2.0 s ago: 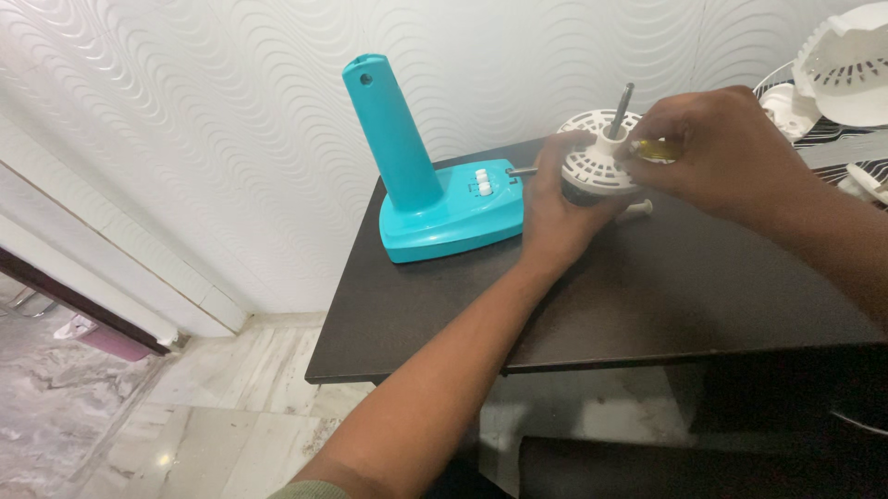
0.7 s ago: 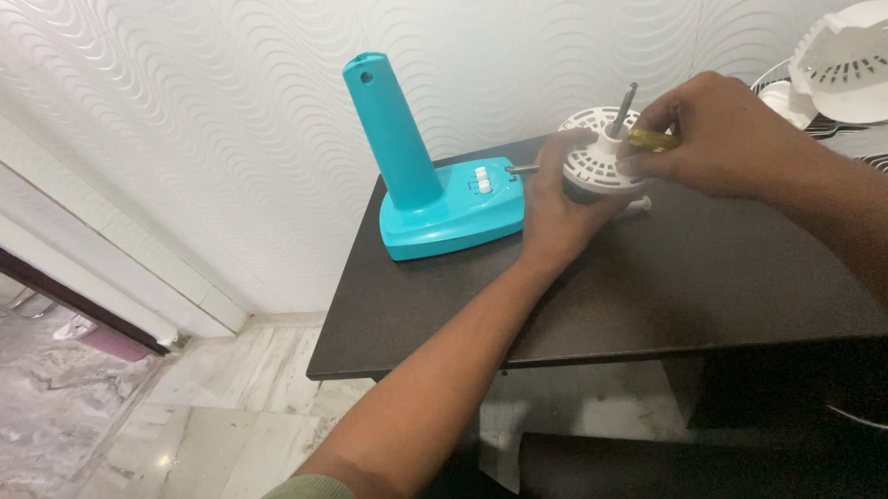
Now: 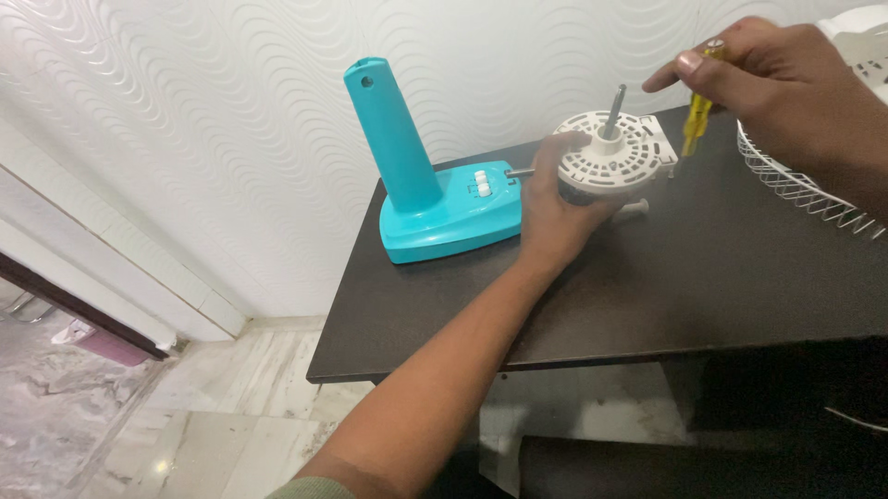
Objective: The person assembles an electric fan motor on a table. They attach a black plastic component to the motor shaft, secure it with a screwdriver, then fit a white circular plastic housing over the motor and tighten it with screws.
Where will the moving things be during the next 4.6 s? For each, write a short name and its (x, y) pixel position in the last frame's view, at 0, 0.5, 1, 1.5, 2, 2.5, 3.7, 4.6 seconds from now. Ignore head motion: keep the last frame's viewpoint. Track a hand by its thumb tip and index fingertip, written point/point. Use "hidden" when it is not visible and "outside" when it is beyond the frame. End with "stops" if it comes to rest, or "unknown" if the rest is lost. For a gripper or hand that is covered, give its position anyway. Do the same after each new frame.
yellow-handled screwdriver: (697, 116) (664, 105) (655, 95) (646, 103) (638, 114) (636, 113) (626, 115) (620, 117)
right hand: (691, 68)/(673, 98) (687, 109)/(690, 91) (678, 75)/(687, 33) (665, 85)/(669, 45) (657, 96)/(664, 62) (654, 66)/(668, 50) (648, 56)/(641, 54) (634, 77)/(640, 75)

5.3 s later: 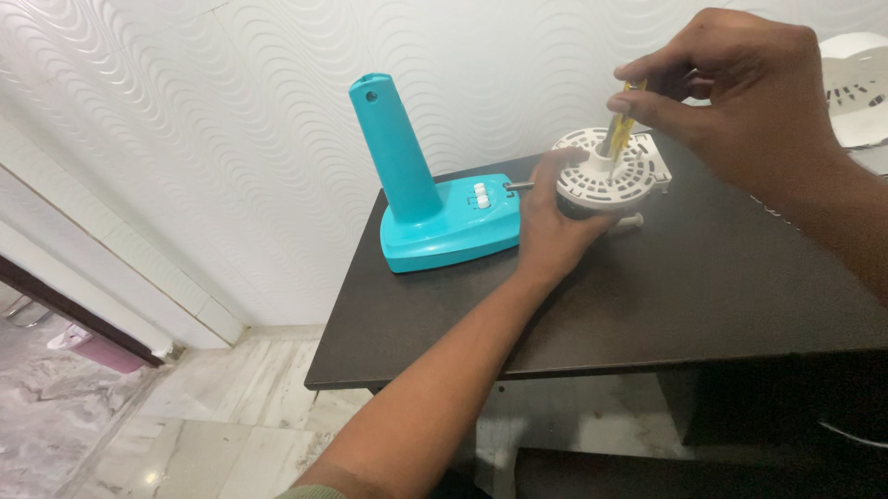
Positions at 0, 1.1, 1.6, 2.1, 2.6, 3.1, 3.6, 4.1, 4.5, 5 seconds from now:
fan motor with white circular housing: (604, 168) (600, 167) (600, 167) (595, 164) (601, 167) (603, 166) (613, 169) (613, 172) (615, 176) (618, 188)
yellow-handled screwdriver: (622, 130) (610, 130) (614, 127) (623, 131) (648, 168) (662, 162) (663, 167) (663, 171) (664, 182) (663, 213)
left hand: (624, 209)/(582, 157) (622, 208)/(578, 157) (624, 209)/(580, 158) (619, 206)/(574, 156) (630, 212)/(585, 158) (628, 209)/(586, 156) (639, 219)/(598, 158) (634, 216)/(597, 161) (633, 222)/(600, 163) (627, 233)/(619, 175)
right hand: (630, 99)/(638, 79) (619, 105)/(619, 78) (630, 105)/(617, 75) (625, 116)/(650, 85) (678, 180)/(704, 159) (690, 177)/(691, 143) (684, 173)/(672, 160) (681, 176)/(682, 165) (693, 161)/(700, 172) (706, 214)/(730, 216)

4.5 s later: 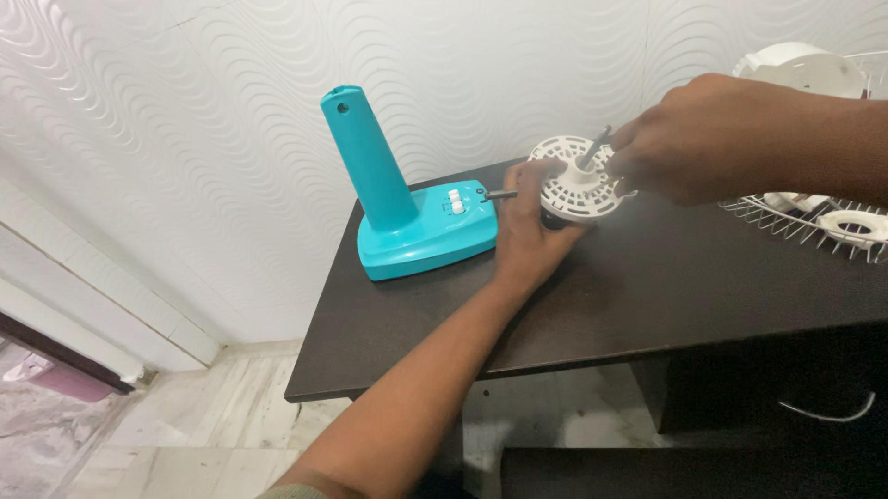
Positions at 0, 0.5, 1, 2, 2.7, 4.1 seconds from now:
fan motor with white circular housing: (574, 177) (578, 189) (582, 192) (605, 209) (604, 212) (571, 173)
yellow-handled screwdriver: (619, 182) (621, 211) (637, 217) (660, 243) (665, 241) (699, 193)
left hand: (594, 220)/(560, 166) (590, 231)/(578, 177) (589, 235)/(585, 182) (610, 254)/(612, 203) (614, 255)/(613, 205) (591, 215)/(552, 160)
right hand: (643, 162)/(650, 172) (659, 210)/(680, 211) (636, 219)/(649, 228) (691, 266)/(660, 241) (663, 251)/(667, 252) (706, 190)/(713, 234)

